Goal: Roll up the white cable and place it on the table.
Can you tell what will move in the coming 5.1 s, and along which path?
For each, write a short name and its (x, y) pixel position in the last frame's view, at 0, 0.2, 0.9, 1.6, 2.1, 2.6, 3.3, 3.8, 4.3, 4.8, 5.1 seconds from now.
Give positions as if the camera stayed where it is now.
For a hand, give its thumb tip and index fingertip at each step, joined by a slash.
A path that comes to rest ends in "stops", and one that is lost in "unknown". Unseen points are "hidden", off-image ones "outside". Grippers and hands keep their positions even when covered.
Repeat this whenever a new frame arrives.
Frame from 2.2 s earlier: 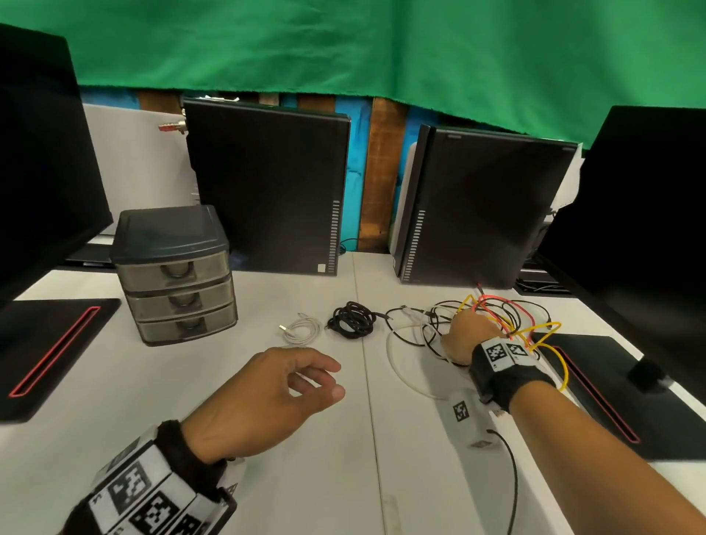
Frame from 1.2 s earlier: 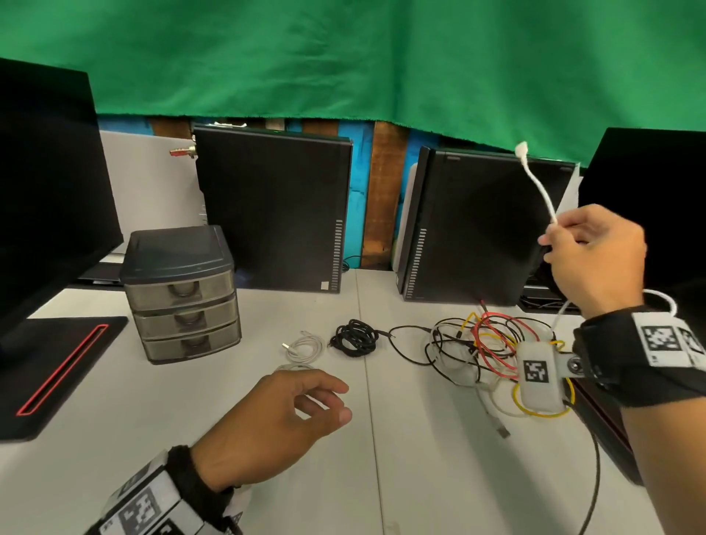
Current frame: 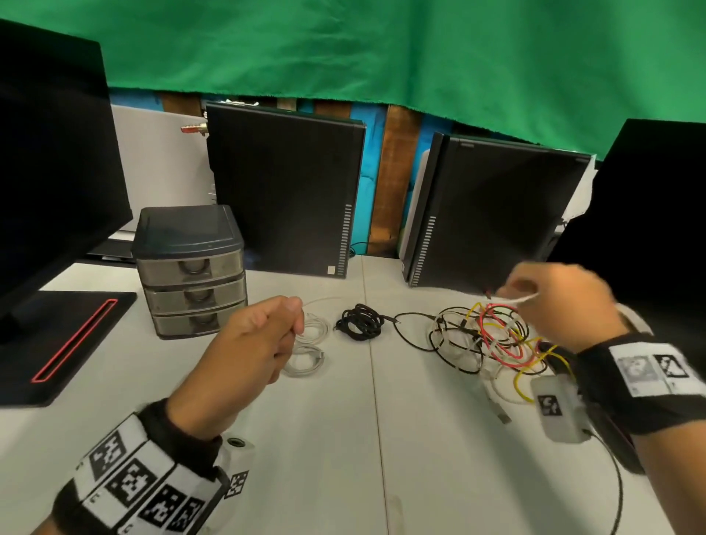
white USB cable: (496, 300) (471, 292) (354, 427) (350, 371) (324, 385) (379, 389) (347, 404) (333, 361) (345, 360) (325, 332) (315, 343)
left hand: (293, 300)/(298, 338) (292, 297)/(301, 334) (331, 332)/(329, 373) (340, 352)/(345, 390) (325, 321)/(354, 327) (367, 396)/(377, 422) (347, 359)/(351, 395) (310, 316)/(353, 317) (327, 341)/(332, 360) (299, 306)/(345, 328) (321, 326)/(342, 351)
right hand: (502, 291)/(514, 299) (567, 288)/(587, 245) (354, 342)/(335, 336) (357, 368)/(345, 373) (332, 416)/(322, 418) (408, 377)/(396, 365) (361, 390)/(350, 355) (340, 410)/(317, 393) (390, 414)/(382, 417) (357, 389)/(340, 375) (315, 469)/(296, 441)

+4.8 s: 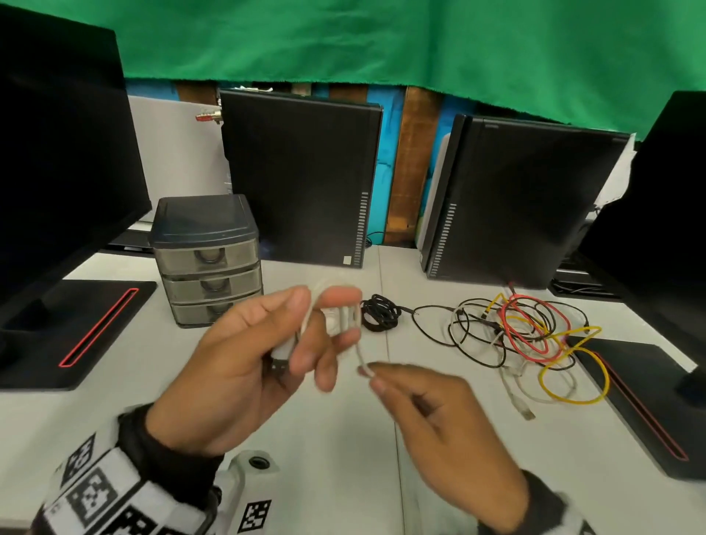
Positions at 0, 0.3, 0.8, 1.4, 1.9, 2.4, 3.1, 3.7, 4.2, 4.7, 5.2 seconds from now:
white USB cable: (340, 322) (326, 333) (350, 328) (381, 379) (364, 351) (355, 375) (356, 386) (358, 384) (372, 385) (339, 366) (365, 386)
left hand: (312, 295)/(360, 318) (335, 315)/(357, 342) (320, 292)/(371, 320) (372, 371)/(401, 416) (344, 323)/(379, 357) (345, 321)/(337, 372) (345, 322)/(381, 376) (351, 328)/(325, 385) (356, 340)/(340, 397) (341, 319)/(312, 373) (357, 341)/(330, 400)
right hand: (373, 382)/(355, 366) (329, 463)/(309, 434) (385, 375)/(362, 362) (410, 367)/(393, 367) (345, 401)/(338, 425) (379, 374)/(373, 384) (368, 369)/(359, 378) (338, 414)/(355, 421) (342, 426)/(349, 432) (349, 406)/(359, 340) (355, 397)/(366, 391)

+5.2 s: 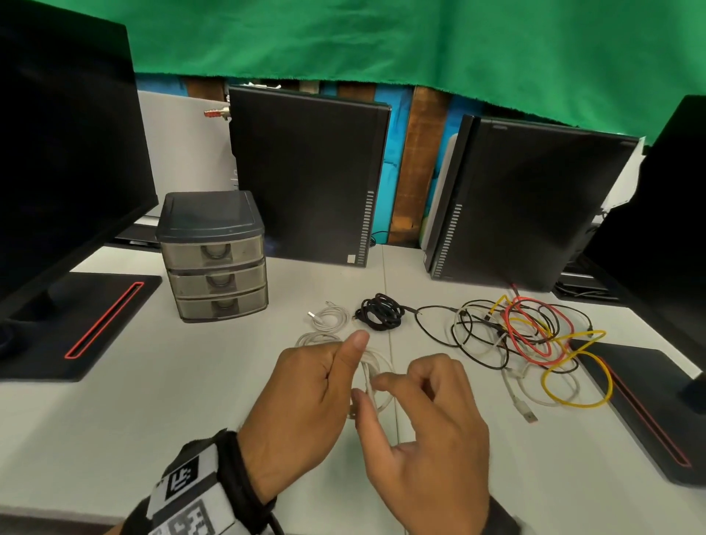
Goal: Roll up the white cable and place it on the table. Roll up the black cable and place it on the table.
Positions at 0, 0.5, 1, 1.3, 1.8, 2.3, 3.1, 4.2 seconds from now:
white USB cable: (372, 383) (363, 386) (353, 346) (375, 355) (379, 353) (379, 346) stops
black cable: (473, 330) (473, 330) (473, 330) (473, 330) (473, 330) (473, 330) (459, 326) hidden
left hand: (363, 338)/(335, 396) (375, 346)/(338, 380) (347, 318)/(349, 355) (369, 343)/(388, 351) (355, 339)/(343, 300) (342, 324)/(342, 310) (393, 343)/(405, 340) (368, 325)/(383, 325)
right hand: (360, 394)/(370, 389) (394, 391)/(400, 400) (399, 377)/(405, 379) (376, 379)/(376, 361) (392, 352)/(391, 374) (424, 333)/(426, 344) (470, 352)/(465, 344) unknown

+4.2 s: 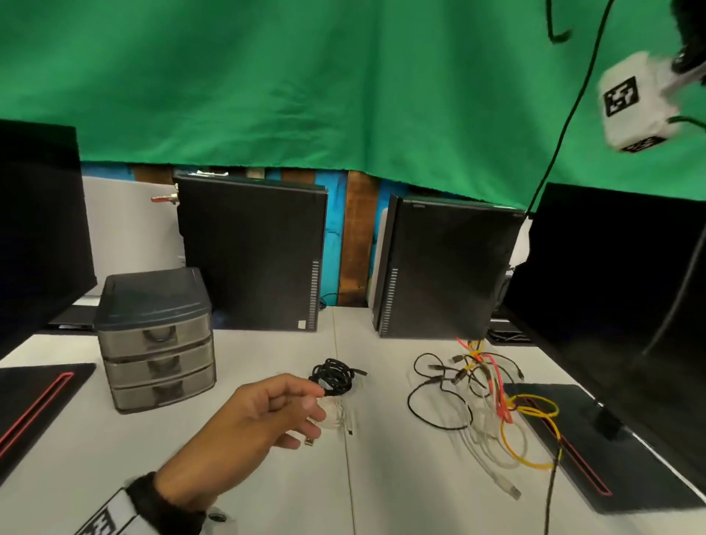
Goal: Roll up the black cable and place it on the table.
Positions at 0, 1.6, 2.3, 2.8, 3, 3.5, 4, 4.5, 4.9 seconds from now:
black cable: hidden (358, 315) (428, 271) (368, 417) (339, 460) (306, 453) (263, 514) (254, 497) (304, 491)
left hand: (311, 399)/(325, 396) (177, 131)/(203, 169) (254, 271)/(276, 293) (353, 361)/(374, 389) (343, 375)/(347, 421) (289, 382)/(309, 400) (331, 445)/(347, 484) (302, 403)/(339, 406) (348, 455)/(366, 534)

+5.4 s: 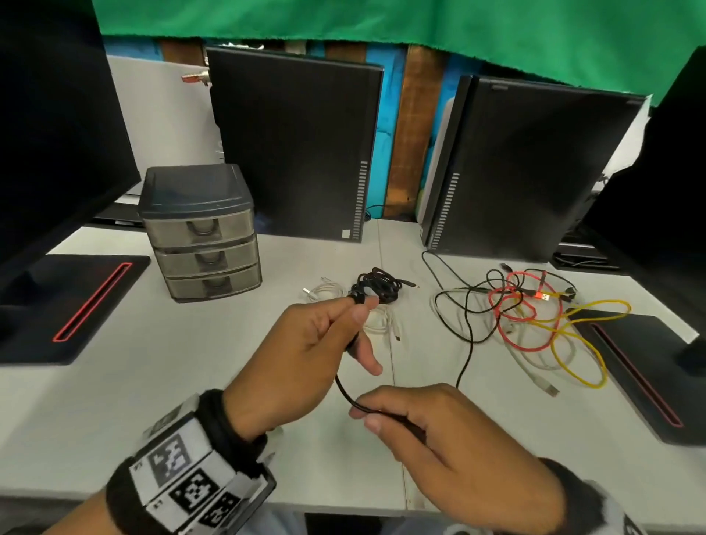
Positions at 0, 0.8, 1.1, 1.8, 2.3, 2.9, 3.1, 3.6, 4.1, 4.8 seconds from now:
black cable: (347, 370) (349, 334) (408, 372) (346, 320) (381, 355) (412, 369) (411, 379) (363, 312) (330, 284) (402, 398)
left hand: (363, 304)/(375, 358) (345, 285)/(377, 319) (400, 353)/(407, 407) (344, 275)/(380, 316) (391, 314)/(428, 377) (409, 354)/(416, 412) (407, 342)/(438, 411) (374, 314)/(387, 339) (315, 252)/(381, 259) (397, 319)/(389, 415)
right hand: (364, 414)/(353, 424) (370, 423)/(394, 444) (444, 373)/(426, 378) (367, 435)/(344, 420) (425, 344)/(400, 343) (452, 404)/(436, 405) (459, 341)/(424, 332) (376, 454)/(354, 428) (365, 397)/(338, 381) (419, 366)/(391, 363)

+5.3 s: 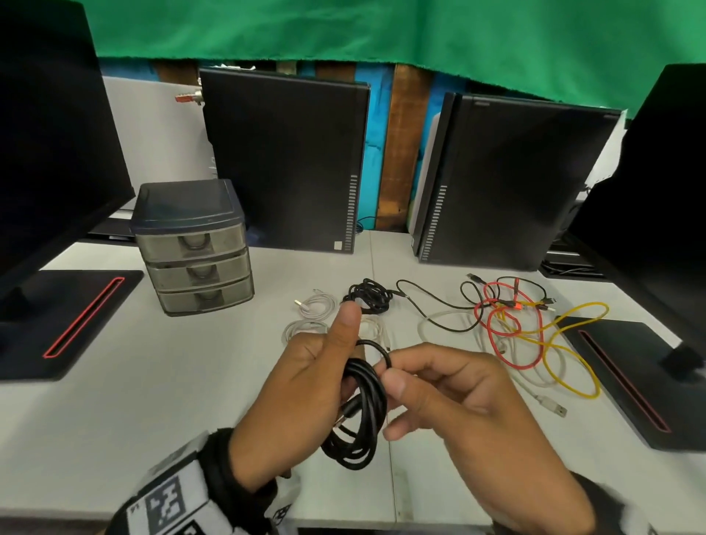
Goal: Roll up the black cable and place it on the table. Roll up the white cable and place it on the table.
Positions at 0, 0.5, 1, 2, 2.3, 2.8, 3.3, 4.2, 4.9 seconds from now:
black cable: (357, 408) (369, 397) (352, 363) (362, 374) (317, 378) (295, 385) (316, 378) hidden hidden
off-white USB cable: (496, 353) (496, 353) (496, 353) (496, 353) (496, 353) (496, 353) (496, 353) (481, 361) (580, 172)
left hand: (356, 308)/(343, 397) (381, 329)/(347, 396) (378, 332)/(332, 374) (354, 328)/(334, 363) (270, 268)/(278, 276) (275, 273)/(272, 270) (332, 383)/(299, 419) (455, 365)/(440, 379) (466, 358)/(453, 371)
right hand: (387, 381)/(368, 382) (317, 448)/(351, 425) (384, 372)/(381, 361) (376, 350)/(361, 347) (332, 352)/(326, 360) (307, 350)/(312, 360) (397, 351)/(401, 360) (484, 414)/(491, 423) outside/(688, 115)

